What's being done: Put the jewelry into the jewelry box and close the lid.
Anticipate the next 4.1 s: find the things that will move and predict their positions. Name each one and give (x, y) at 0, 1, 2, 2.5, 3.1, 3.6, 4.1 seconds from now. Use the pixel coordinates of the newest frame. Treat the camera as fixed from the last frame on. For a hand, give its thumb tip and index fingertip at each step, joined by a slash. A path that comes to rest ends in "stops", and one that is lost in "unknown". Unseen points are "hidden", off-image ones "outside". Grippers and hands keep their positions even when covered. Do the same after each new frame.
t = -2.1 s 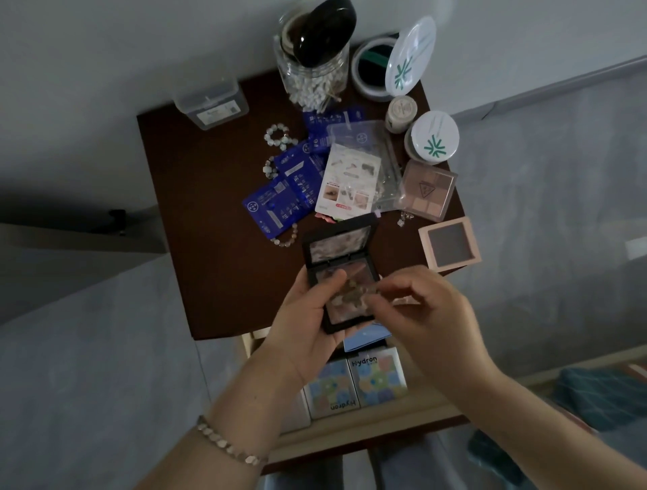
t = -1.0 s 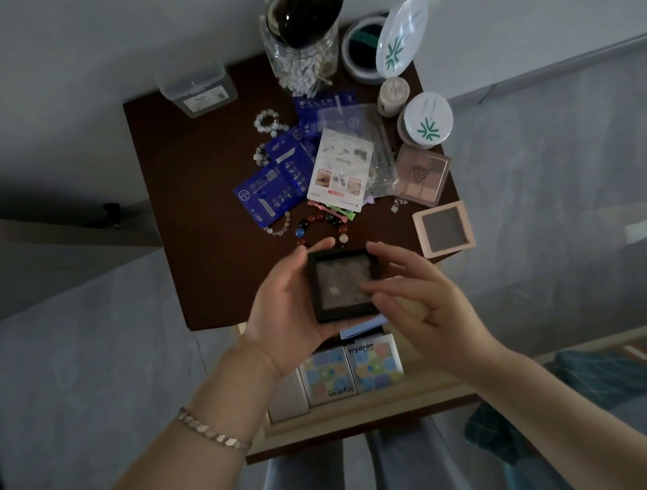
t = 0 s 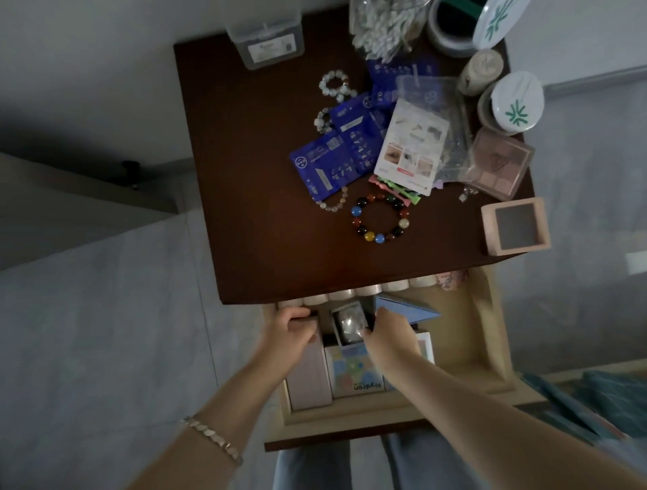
pink square jewelry box: (516, 226) (516, 226) (506, 223) (505, 245) (475, 258) (426, 274) (418, 268)
left hand: (316, 321)/(313, 309) (316, 286)/(327, 278) (406, 253)/(423, 248) (499, 228)/(488, 213) (491, 294)/(475, 213) (412, 243)/(430, 257) (405, 233)/(427, 265)
right hand: (371, 324)/(371, 324) (351, 344)/(353, 315) (479, 238)/(531, 194) (539, 263)/(495, 219) (449, 314)/(473, 218) (439, 295)/(426, 282) (450, 265)/(433, 250)

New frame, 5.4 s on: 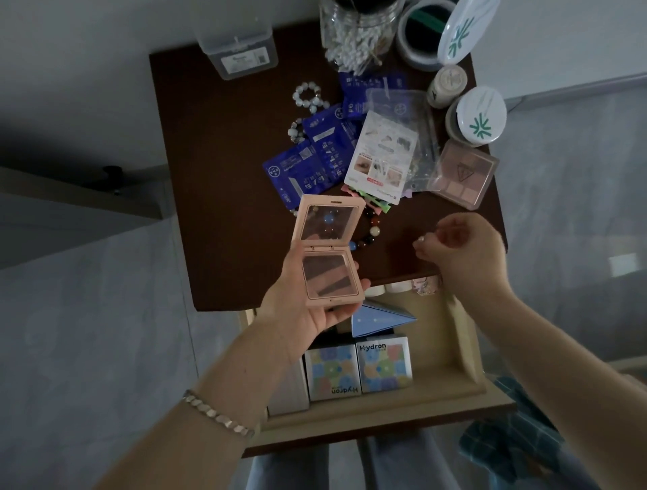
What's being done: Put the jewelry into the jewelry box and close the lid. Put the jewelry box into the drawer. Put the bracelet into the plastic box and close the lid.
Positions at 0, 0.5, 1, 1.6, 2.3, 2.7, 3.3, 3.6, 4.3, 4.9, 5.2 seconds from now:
pink square jewelry box: (331, 273) (357, 260) (352, 266) (355, 267) (362, 279) (354, 268) (359, 257) (341, 324) (325, 325) (319, 324) (312, 332)
small silver charm jewelry: (421, 240) (391, 251) (351, 266) (355, 264) (363, 287) (354, 276) (357, 263) (338, 329) (318, 328) (314, 325) hidden
left hand: (308, 239)/(342, 246) (350, 245)/(370, 235) (364, 269)/(366, 238) (368, 269)/(375, 238) (325, 247)/(375, 251) (329, 241)/(367, 237) (338, 274)/(335, 298) (288, 327)/(294, 341) (266, 319)/(274, 323) (275, 290)/(288, 293) (258, 269)/(271, 267)
right hand: (421, 238)/(433, 225) (353, 306)/(338, 299) (372, 294)/(360, 279) (352, 299)/(347, 276) (414, 245)/(422, 236) (361, 288)/(362, 268) (370, 276)/(374, 267) (345, 331)/(354, 343) (322, 351)/(337, 315) (322, 341)/(323, 327) (317, 329)/(306, 325)

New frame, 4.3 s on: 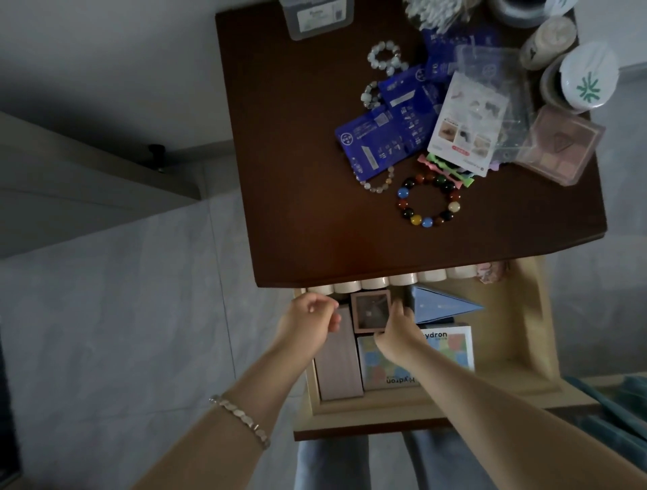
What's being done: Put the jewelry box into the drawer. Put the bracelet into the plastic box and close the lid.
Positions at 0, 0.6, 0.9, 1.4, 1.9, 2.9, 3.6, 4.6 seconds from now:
clear plastic box with hinged lid: (317, 13) (317, 13) (317, 13) (317, 13) (310, 39) (368, 263) (324, 215) (309, 201)
multicolored bead bracelet: (428, 200) (428, 200) (428, 200) (428, 200) (428, 200) (425, 198) (312, 227) (308, 203)
pale pink bead bracelet: (376, 179) (376, 179) (376, 179) (376, 179) (376, 179) (376, 179) (376, 179) (293, 195)
left hand: (330, 297)/(340, 301) (343, 267)/(359, 270) (328, 243)/(343, 240) (314, 20)/outside (313, 76)/outside (375, 302)/(372, 193) (342, 243)/(292, 175) (329, 225)/(266, 163)
right hand: (377, 336)/(391, 301) (379, 326)/(377, 312) (383, 311)/(368, 307) (409, 69)/(386, 71) (390, 93)/(365, 79) (423, 182)/(424, 205) (321, 225)/(316, 214) (287, 227)/(294, 220)

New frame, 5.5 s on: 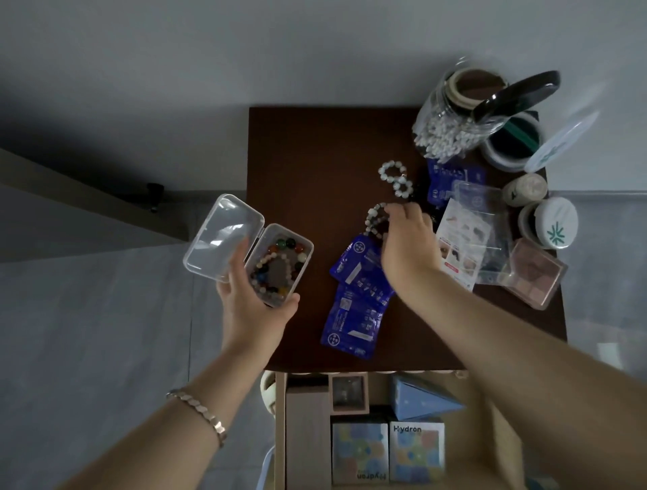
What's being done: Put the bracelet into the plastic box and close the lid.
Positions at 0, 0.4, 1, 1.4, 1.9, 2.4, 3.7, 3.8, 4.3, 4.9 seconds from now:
clear plastic box with hinged lid: (277, 265) (288, 264) (300, 261) (301, 261) (304, 254) (309, 252) (317, 254) (316, 254) (316, 255) (320, 257)
multicolored bead bracelet: (279, 267) (289, 266) (301, 259) (303, 259) hidden hidden hidden hidden hidden hidden
gray-green bead bracelet: (379, 220) (373, 242) (294, 268) (294, 267) hidden hidden hidden hidden hidden hidden
white bead bracelet: (395, 178) (395, 178) (391, 172) (375, 198) (308, 230) (316, 244) (323, 244) hidden hidden hidden
dark bead bracelet: (429, 214) (429, 214) (429, 214) (411, 211) (316, 251) (325, 254) (332, 258) hidden hidden hidden
pale blue and gold bracelet bunch: hidden hidden hidden hidden hidden hidden (413, 250) (345, 251) (311, 246) (320, 247)
silver charm bangle: hidden hidden hidden hidden hidden hidden (482, 246) (482, 246) (443, 238) (451, 223)
clear plastic blister packaging: (481, 231) (481, 231) (481, 231) (481, 231) (481, 231) (479, 232) (394, 209) stops
left hand: (299, 296)/(249, 233) (307, 295)/(261, 233) (312, 294)/(273, 230) (313, 293)/(273, 231) (334, 275)/(288, 222) (323, 289)/(288, 223) (334, 283)/(292, 222) (334, 275)/(294, 226) (328, 285)/(291, 224) (329, 291)/(279, 212)
right hand: (390, 234)/(389, 199) (377, 244)/(380, 228) (368, 204)/(370, 168) (373, 223)/(366, 218) (312, 253)/(308, 245) (423, 277)/(471, 236) (408, 235)/(416, 234) (363, 232)/(364, 228) (443, 232)/(446, 210) (447, 222)/(443, 231)

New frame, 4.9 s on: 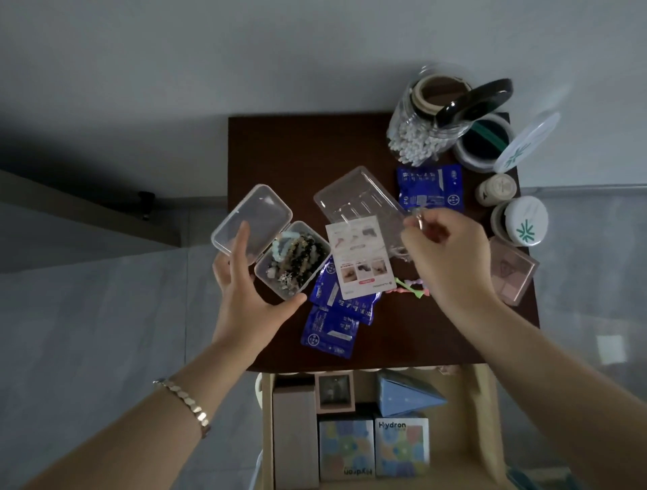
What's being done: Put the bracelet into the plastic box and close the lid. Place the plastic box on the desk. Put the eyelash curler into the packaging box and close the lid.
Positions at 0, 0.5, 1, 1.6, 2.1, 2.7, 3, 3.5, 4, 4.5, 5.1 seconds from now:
clear plastic box with hinged lid: (293, 261) (291, 257) (296, 254) (290, 258) (282, 255) (286, 236) stops
clear plastic blister packaging: (363, 212) (363, 212) (363, 212) (363, 212) (363, 212) (373, 216) (404, 269) (491, 289) (420, 286) (386, 370) (328, 376)
left hand: (304, 293)/(249, 220) (286, 279)/(272, 221) (290, 308)/(296, 273) (272, 276)/(255, 264) (267, 276)/(241, 253) (351, 250)/(327, 223) (402, 236)/(408, 255) (494, 282)/(502, 300) (330, 229)/(342, 224) (385, 317)/(357, 327) (307, 291)/(309, 325)
right hand: (409, 224)/(405, 232) (320, 252)/(319, 233) (335, 279)/(331, 265) (307, 262)/(321, 229) (341, 252)/(354, 229) (361, 273)/(394, 219) (408, 320)/(385, 303) (468, 277)/(459, 312) (494, 303)/(469, 334) (467, 258)/(450, 283) (435, 289)/(427, 274)

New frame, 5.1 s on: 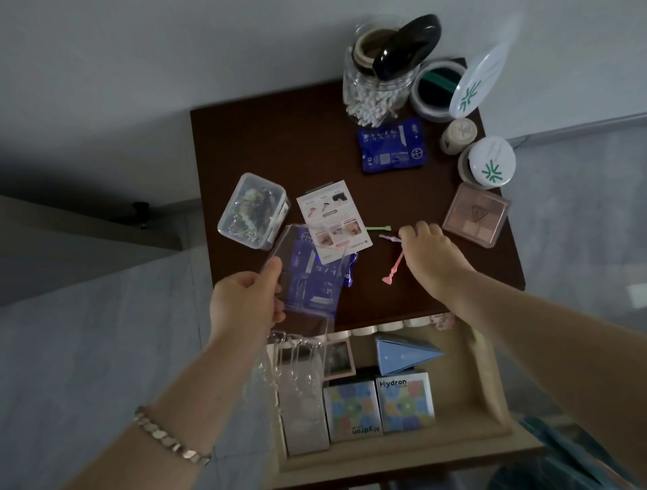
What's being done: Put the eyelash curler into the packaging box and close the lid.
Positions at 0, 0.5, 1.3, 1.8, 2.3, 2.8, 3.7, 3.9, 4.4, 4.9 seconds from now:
clear plastic blister packaging: (300, 328) (312, 313) (360, 287) hidden hidden hidden hidden hidden hidden hidden
bunch of colorful plastic eyelash curlers: (392, 250) (391, 255) (451, 234) hidden hidden hidden hidden hidden hidden hidden
left hand: (276, 257)/(281, 287) (279, 261)/(269, 237) (274, 227)/(272, 197) unknown
right hand: (410, 243)/(403, 231) (390, 273)/(377, 216) (445, 252)/(440, 247) unknown

